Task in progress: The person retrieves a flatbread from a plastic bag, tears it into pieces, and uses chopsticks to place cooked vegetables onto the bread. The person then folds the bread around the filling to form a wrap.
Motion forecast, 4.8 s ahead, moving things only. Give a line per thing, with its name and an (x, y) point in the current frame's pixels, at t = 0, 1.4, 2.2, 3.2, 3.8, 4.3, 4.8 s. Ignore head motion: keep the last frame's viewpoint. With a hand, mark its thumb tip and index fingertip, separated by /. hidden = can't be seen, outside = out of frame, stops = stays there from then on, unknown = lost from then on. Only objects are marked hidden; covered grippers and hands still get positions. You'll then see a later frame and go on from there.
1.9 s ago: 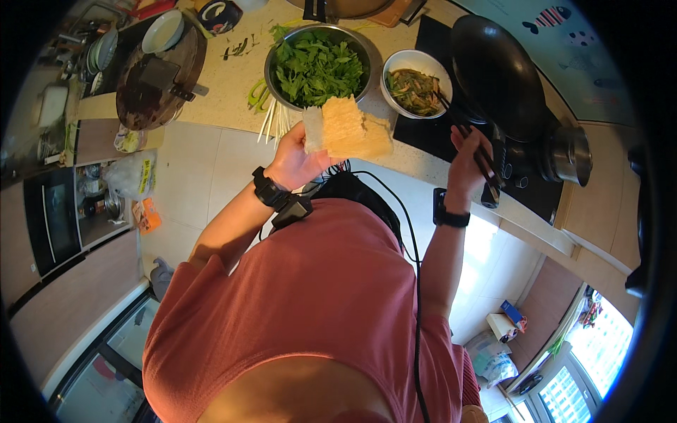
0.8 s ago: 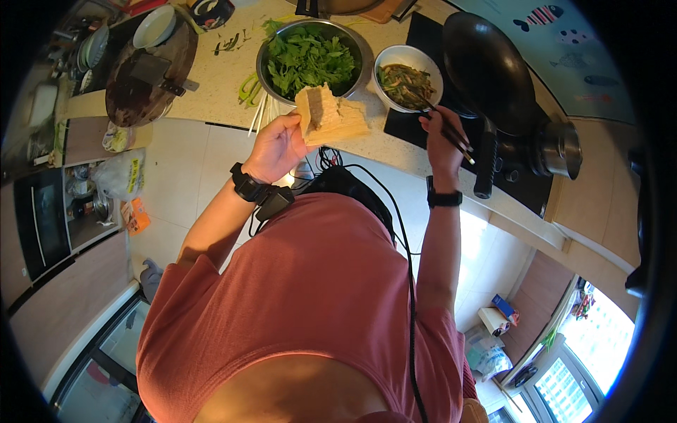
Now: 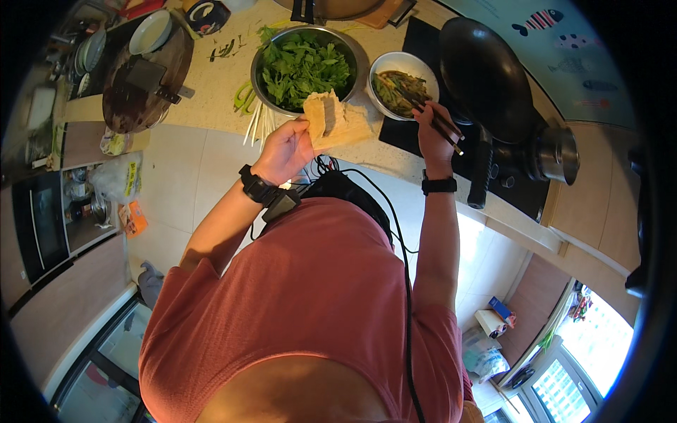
folded yellow flatbread: (336, 121) (358, 104) (343, 113) (357, 108) (365, 102) (362, 106) (334, 121)
pair of dark chopsticks: (431, 117) (454, 137) (436, 124) (452, 125) (419, 138) (456, 163) (398, 95)
cooked green vegetable strips: hidden (350, 96) (333, 108) (350, 103) (360, 97) (357, 98) (326, 113)
left hand: (304, 121)/(325, 111) (325, 99)/(347, 91) (309, 111)/(331, 101) (328, 104)/(351, 97) (341, 96)/(362, 91) (333, 100)/(355, 94) (300, 118)/(325, 106)
right hand: (423, 107)/(425, 104) (447, 126)/(450, 120) (426, 113)/(429, 111) (450, 113)/(449, 109) (423, 139)/(419, 129) (455, 151)/(457, 138) (401, 102)/(394, 84)

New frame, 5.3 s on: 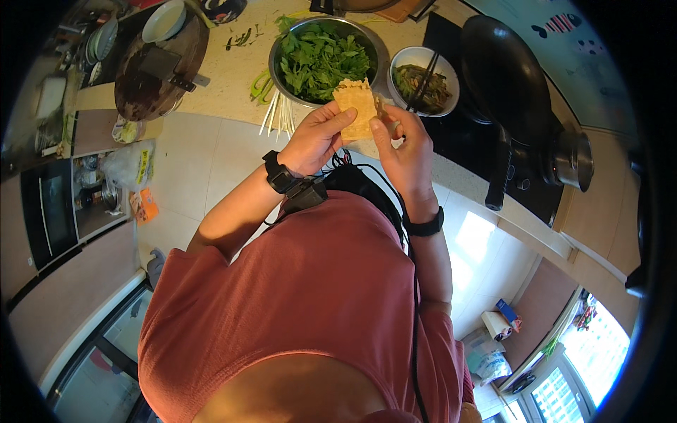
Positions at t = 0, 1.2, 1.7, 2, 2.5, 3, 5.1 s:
folded yellow flatbread: (357, 110) (359, 140) (367, 138) (369, 133) (304, 127) (288, 138) (275, 120)
small piece of flatbread: hidden hidden (382, 119) (395, 107) (426, 135) (432, 184) hidden
cooked green vegetable strips: hidden (360, 120) hidden hidden hidden (428, 186) hidden
left hand: (350, 109)/(364, 107) (363, 138)/(372, 123) (371, 133)/(379, 121) (363, 120)/(374, 109) (283, 118)/(293, 102) (270, 131)/(277, 115) (255, 114)/(262, 98)
right hand: (380, 123)/(387, 111) (384, 138)/(381, 131) (386, 137)/(387, 130) (403, 120)/(401, 118) (436, 148)/(432, 131) (446, 205)/(444, 179) (438, 275)/(480, 293)

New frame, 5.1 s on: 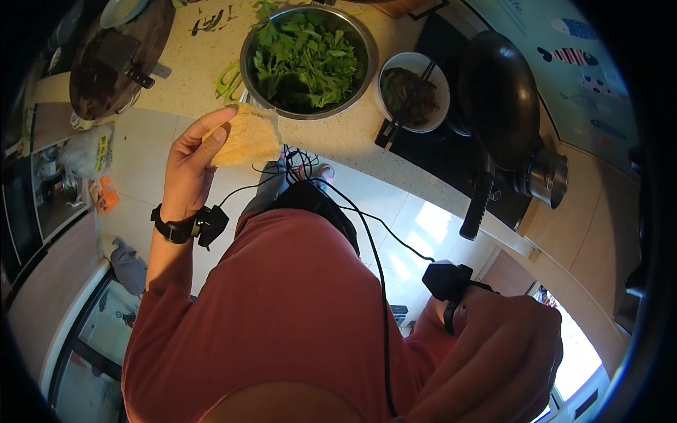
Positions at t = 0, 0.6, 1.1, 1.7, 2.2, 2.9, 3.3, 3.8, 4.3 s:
folded yellow flatbread: (245, 137) (254, 135) (274, 137) (306, 140) (274, 113) (263, 246) (274, 274) (230, 298) (215, 302)
left hand: (222, 131)/(231, 110) (233, 128)/(241, 107) (253, 129)/(264, 110) (287, 137)/(300, 112) (256, 121)/(242, 73) (253, 264)/(237, 232) (262, 296)/(249, 269) (228, 319)/(209, 296) (214, 321)/(195, 301)
right hand: outside (471, 397)/(473, 401) (568, 350)/(574, 313) (434, 119)/(417, 94) (431, 177)/(428, 152) (433, 259)/(426, 247) (452, 276)/(447, 267) (447, 269)/(435, 260) (425, 261)/(420, 251)

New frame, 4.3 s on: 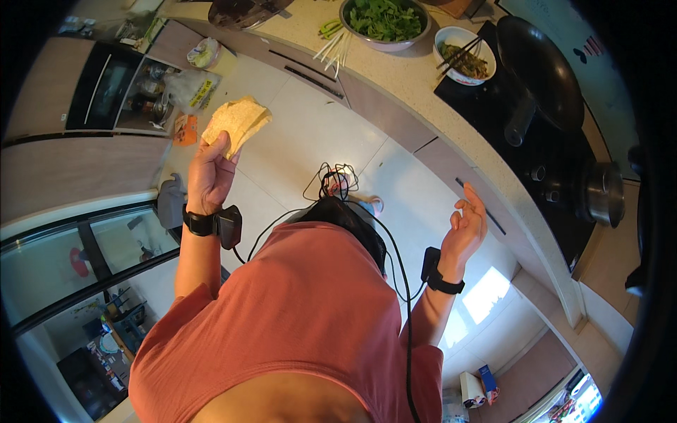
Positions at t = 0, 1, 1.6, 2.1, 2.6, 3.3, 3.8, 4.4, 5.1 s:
folded yellow flatbread: (236, 124) (322, 103) (358, 138) (342, 119) (384, 165) (500, 281) (536, 251) (552, 260) (561, 267)
left hand: (222, 133)/(220, 116) (303, 100)/(320, 86) (341, 128)/(357, 118) (334, 112)/(348, 107) (378, 161)/(389, 151) (507, 278)/(507, 273) (540, 243)/(538, 237) (551, 250)/(549, 245) (557, 264)/(555, 257)
right hand: (471, 206)/(466, 190) (434, 187)/(428, 168) (380, 150)/(383, 152) (439, 208)/(430, 196) (485, 315)/(486, 293) (512, 292)/(509, 289) (546, 264)/(542, 258) (563, 271)/(557, 268) (566, 285)/(565, 280)

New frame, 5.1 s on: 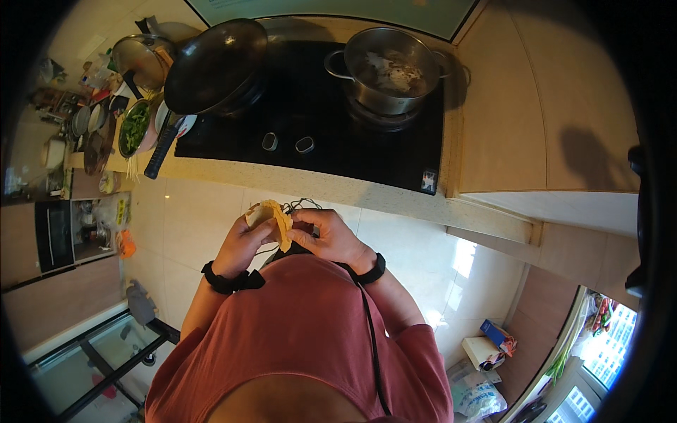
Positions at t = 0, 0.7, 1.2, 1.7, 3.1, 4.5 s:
folded yellow flatbread: (271, 221) (257, 232) (176, 264) (155, 286) (173, 227) (191, 215)
pair of dark chopsticks: (165, 128) (165, 128) (165, 128) (169, 120) (411, 84) (414, 90)
left hand: (270, 220)/(279, 212) (269, 240)/(266, 219) (182, 263)/(180, 250) (157, 282)/(157, 277) (180, 229)/(178, 212) (198, 218)/(195, 201)
right hand: (291, 234)/(294, 229) (279, 229)/(276, 226) (205, 194)/(204, 188) (177, 125)/(168, 116) (439, 85)/(435, 80) (420, 81)/(418, 84)

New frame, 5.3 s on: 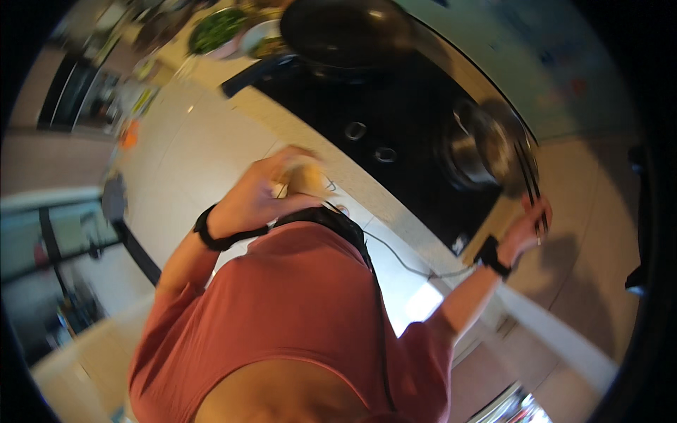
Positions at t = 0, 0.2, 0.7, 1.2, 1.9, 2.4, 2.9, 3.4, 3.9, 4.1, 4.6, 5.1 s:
folded yellow flatbread: (305, 180) (266, 185) (197, 197) (157, 205) (44, 235) (80, 123) (183, 71) (209, 69) (216, 66) stops
pair of dark chopsticks: (530, 186) (529, 172) (497, 169) (242, 191) (212, 96) (233, 66) (197, 81) (200, 82) (203, 78) (206, 80) (199, 87) (211, 87)
left hand: (314, 202)/(319, 166) (378, 249)/(402, 239) (195, 249)/(178, 218) (150, 206)/(161, 193) (36, 232)/(45, 238) (78, 123)/(83, 119) (180, 69)/(192, 66) (202, 63)/(214, 64) (207, 60)/(220, 62) (210, 63)/(223, 63) (204, 50)/(225, 57) (207, 66)/(218, 65)
right hand: (543, 200)/(541, 195) (547, 188)/(543, 184) (518, 198)/(516, 193) (275, 211)/(265, 193) (227, 90)/(225, 84) (241, 70)/(248, 58) (195, 86)/(204, 79) (200, 88)/(209, 81) (204, 85)/(211, 78) (206, 86)/(214, 80) (201, 93)/(206, 86) (214, 91)/(220, 86)

